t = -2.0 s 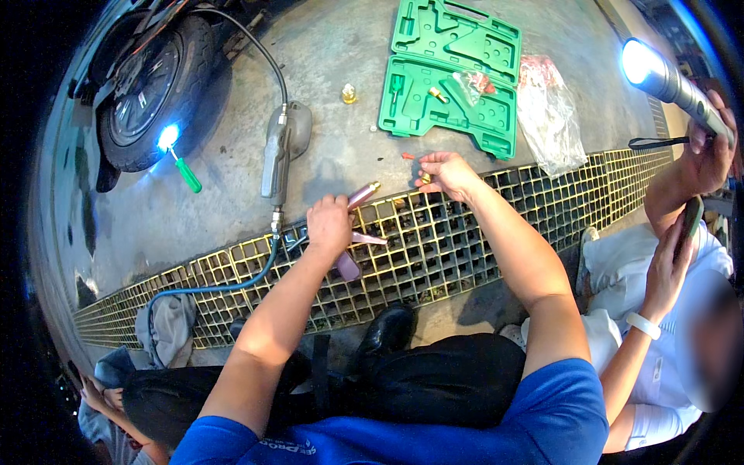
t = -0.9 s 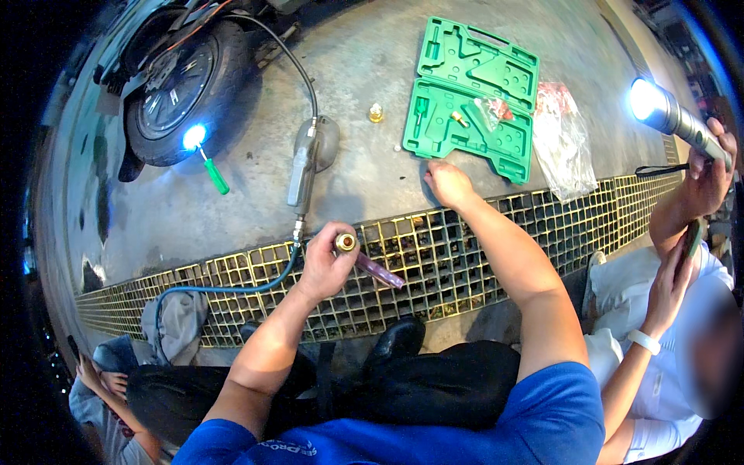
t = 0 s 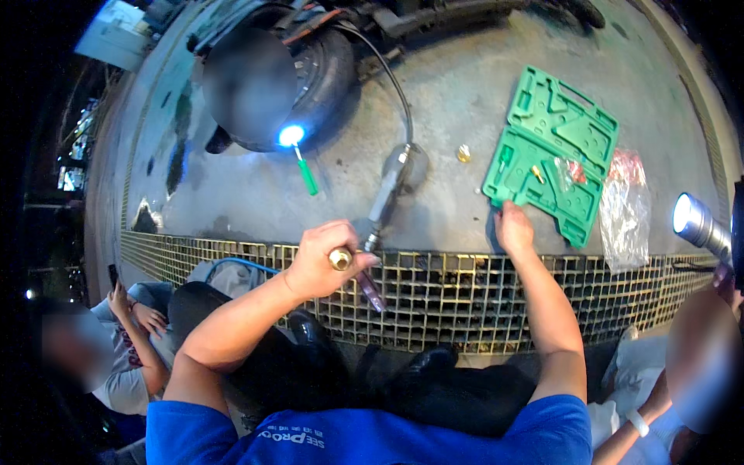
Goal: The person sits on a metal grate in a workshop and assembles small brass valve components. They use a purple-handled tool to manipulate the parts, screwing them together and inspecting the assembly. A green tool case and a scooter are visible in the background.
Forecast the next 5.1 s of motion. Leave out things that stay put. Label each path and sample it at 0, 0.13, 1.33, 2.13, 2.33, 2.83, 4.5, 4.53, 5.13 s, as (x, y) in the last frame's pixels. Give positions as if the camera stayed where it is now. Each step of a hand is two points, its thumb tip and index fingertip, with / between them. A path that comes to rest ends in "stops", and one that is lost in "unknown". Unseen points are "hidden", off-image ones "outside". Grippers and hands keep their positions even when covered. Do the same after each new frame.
purple tire plug gun with brass tip: (358, 276) (375, 292) (432, 266) (476, 247) (476, 248) (449, 258) (470, 253) (467, 254) (407, 272)
left hand: (370, 259)/(353, 253) (385, 274)/(371, 271) (430, 225)/(432, 238) (363, 223)/(365, 220) (347, 216)/(347, 213) (374, 264)/(372, 264) (494, 138)/(475, 141) (549, 177)/(529, 169) (419, 243)/(420, 247)
right hand: (499, 215)/(505, 211) (502, 220)/(510, 215) (450, 300)/(445, 266) (480, 283)/(473, 260) (478, 282)/(472, 259) (458, 292)/(450, 260) (464, 286)/(466, 263) (462, 288)/(466, 264) (424, 303)/(421, 269)

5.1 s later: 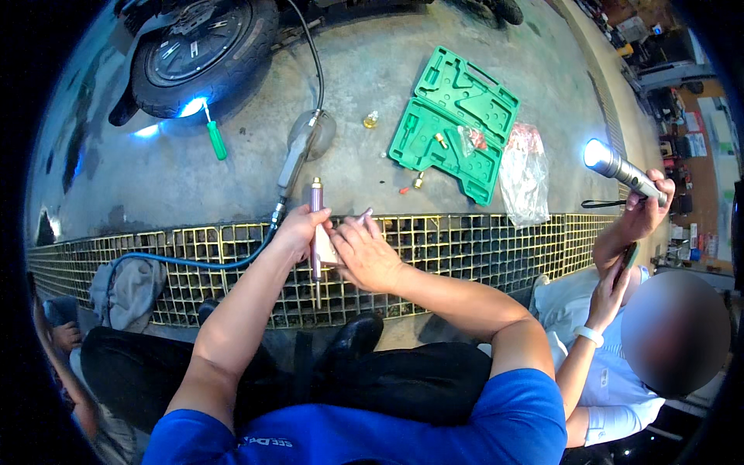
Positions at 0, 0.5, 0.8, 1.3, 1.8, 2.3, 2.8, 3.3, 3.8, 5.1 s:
purple tire plug gun with brass tip: (320, 238) (338, 237) (339, 241) (330, 248) (322, 251) (330, 249) (340, 246) (352, 259) (359, 242) (308, 134)
brass nozzle with thin tube: (418, 181) (418, 181) (418, 181) (418, 181) (418, 181) (418, 181) (418, 181) (418, 181) (418, 181) (405, 124)
small red rubber plug: (403, 191) (387, 208) (375, 221) (348, 250) (342, 246) (349, 246) (354, 246) hidden hidden (281, 164)
left hand: (329, 207)/(330, 213) (343, 238)/(324, 242) (339, 245)/(326, 244) (353, 253)/(335, 245) (347, 253)/(333, 247) (348, 253)/(335, 245) (354, 251)/(336, 245) (354, 236)/(358, 235) (348, 226)/(354, 230) (284, 163)/(297, 160)
right hand: (342, 268)/(336, 233) (399, 195)/(405, 189) (402, 195)/(403, 192) (361, 252)/(354, 245) (358, 250)/(348, 241) (352, 256)/(343, 245) (360, 248)/(358, 239) (359, 238)/(353, 226) (386, 216)/(387, 195) (398, 122)/(392, 96)

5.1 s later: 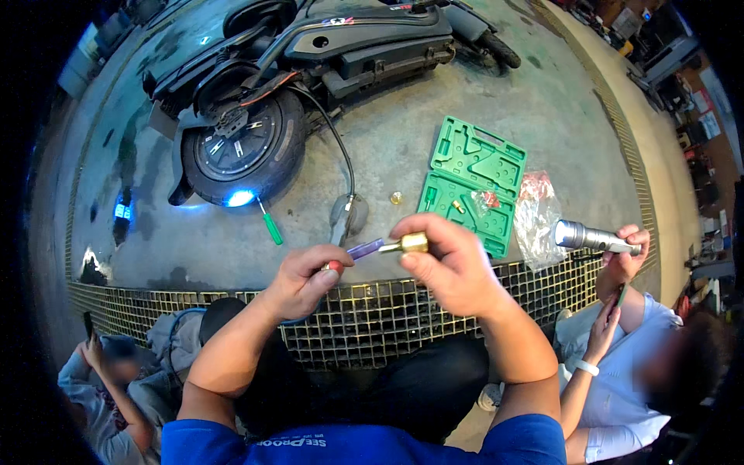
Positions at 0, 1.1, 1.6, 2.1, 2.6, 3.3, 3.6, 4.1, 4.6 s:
purple tire plug gun with brass tip: (351, 253) (283, 248) (282, 256) (284, 253) (282, 256) (297, 259) (300, 260) (299, 253) (317, 269)
brass nozzle with thin tube: (410, 243) (345, 262) (341, 270) (341, 272) (340, 278) (333, 285) (335, 283) (406, 202) (438, 257)
small red rubber plug: (335, 267) (321, 267) (316, 271) (317, 274) (317, 279) (297, 288) (288, 292) (277, 280) (287, 279)
left hand: (339, 276)/(346, 268) (324, 283)/(318, 265) (325, 286)/(308, 270) (319, 286)/(307, 271) (322, 292)/(307, 276) (321, 295)/(304, 279) (308, 302)/(294, 284) (299, 284)/(288, 275) (315, 280)/(300, 280)
right hand: (401, 258)/(397, 236) (328, 273)/(332, 254) (323, 280)/(325, 260) (325, 283)/(324, 262) (322, 288)/(323, 267) (317, 297)/(315, 274) (314, 293)/(317, 270) (394, 208)/(401, 192) (434, 257)/(439, 253)

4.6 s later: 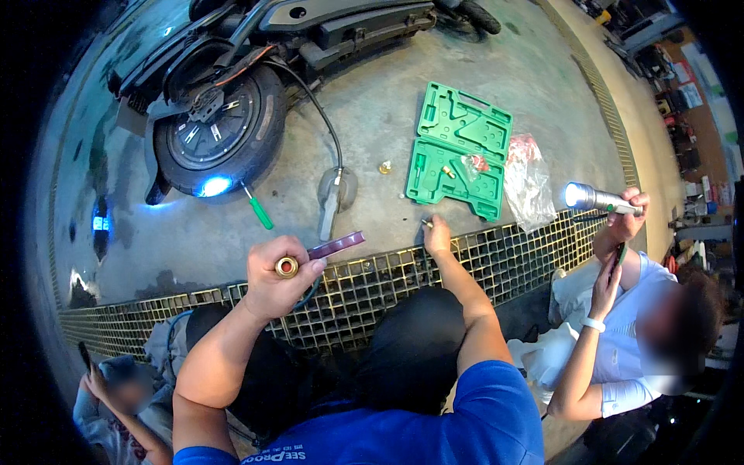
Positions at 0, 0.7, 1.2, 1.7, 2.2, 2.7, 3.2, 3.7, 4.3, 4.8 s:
purple tire plug gun with brass tip: (317, 252) (306, 237) (315, 232) (307, 248) (312, 255) (309, 254) (308, 258) (306, 262) (320, 266) (303, 238)
small red rubber plug: (286, 267) (280, 262) (295, 250) hidden hidden hidden hidden (308, 263) (302, 252) (298, 243)
small clear bottle of yellow oil: (385, 167) (390, 166) (349, 204) (257, 299) (264, 326) (257, 326) (252, 329) (255, 347) (262, 346) (248, 337)
left hand: (316, 264)/(301, 267) (308, 255)/(294, 260) (320, 244)/(301, 249) (322, 255)/(308, 250) (325, 259)/(315, 252) (324, 258)/(314, 251) (329, 263)/(315, 258) (331, 267)/(315, 261) (341, 267)/(330, 259) (313, 243)/(304, 240)
right hand: (424, 225)/(429, 220) (384, 170)/(394, 158) (381, 213)/(371, 177) (357, 259)/(327, 235) (354, 280)/(324, 254) (348, 280)/(321, 254) (343, 281)/(316, 256) (355, 289)/(316, 267) (348, 289)/(323, 268) (343, 274)/(322, 242)

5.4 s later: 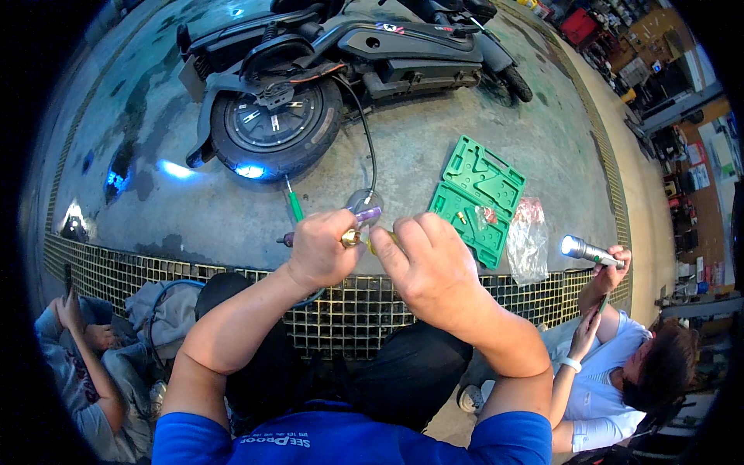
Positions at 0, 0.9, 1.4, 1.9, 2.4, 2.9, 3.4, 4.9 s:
purple tire plug gun with brass tip: (352, 230) (348, 229) (380, 236) (386, 248) (371, 251) (365, 249) (377, 261) (347, 233)
brass nozzle with thin tube: hidden hidden hidden hidden (440, 284) (438, 279) (419, 229) (355, 219)
small red rubber plug: hidden hidden (375, 240) (389, 248) (369, 249) (362, 248) (376, 255) (343, 219)
small clear bottle of yellow oil: (378, 242) (382, 236) (424, 230) (407, 245) (387, 249) (379, 248) (394, 259) (385, 219)
left hand: (360, 237)/(352, 231) (358, 237)/(351, 232) (394, 249)/(402, 209) (408, 266)/(417, 230) (386, 270)/(394, 238) (381, 268)/(386, 237) (391, 282)/(406, 250) (362, 232)/(360, 199)
right hand: (392, 261)/(383, 231) (391, 253)/(385, 219) (428, 242)/(420, 209) (411, 256)/(406, 235) (434, 287)/(439, 281) (433, 278)/(435, 276) (427, 216)/(421, 212) (381, 235)/(386, 199)

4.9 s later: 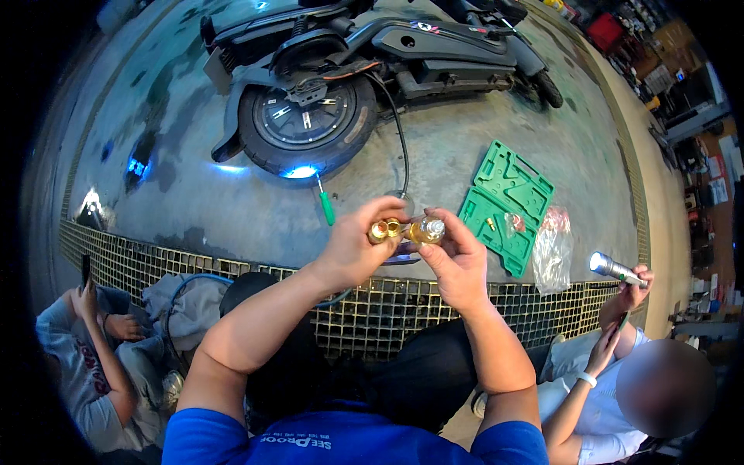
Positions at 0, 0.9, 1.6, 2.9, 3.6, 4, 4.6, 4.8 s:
purple tire plug gun with brass tip: (384, 242) (368, 236) (364, 224) (365, 229) (372, 230) (375, 237) (370, 237) (374, 244)
brass nozzle with thin tube: (393, 228) (378, 222) (380, 222) (384, 230) (388, 229) (388, 224) (386, 227) (380, 229)
small red rubber plug: (380, 227) (358, 219) (361, 222) (363, 226) (364, 220) stops
small clear bottle of yellow oil: (425, 230) (432, 237) (423, 235) (416, 245) (416, 240) (428, 233) (415, 235) (430, 228)
left hand: (399, 241)/(399, 207) (380, 235)/(379, 212) (373, 233)/(381, 214) (379, 240)/(386, 221) (387, 235)/(390, 220) (388, 234)/(387, 215) (388, 243)/(384, 214) (384, 245)/(380, 215)
right hand: (421, 247)/(427, 209) (425, 252)/(437, 220) (423, 250)/(431, 222) (417, 257)/(422, 232) (414, 250)/(422, 224) (418, 242)/(421, 221) (408, 251)/(403, 226) (418, 245)/(417, 220)

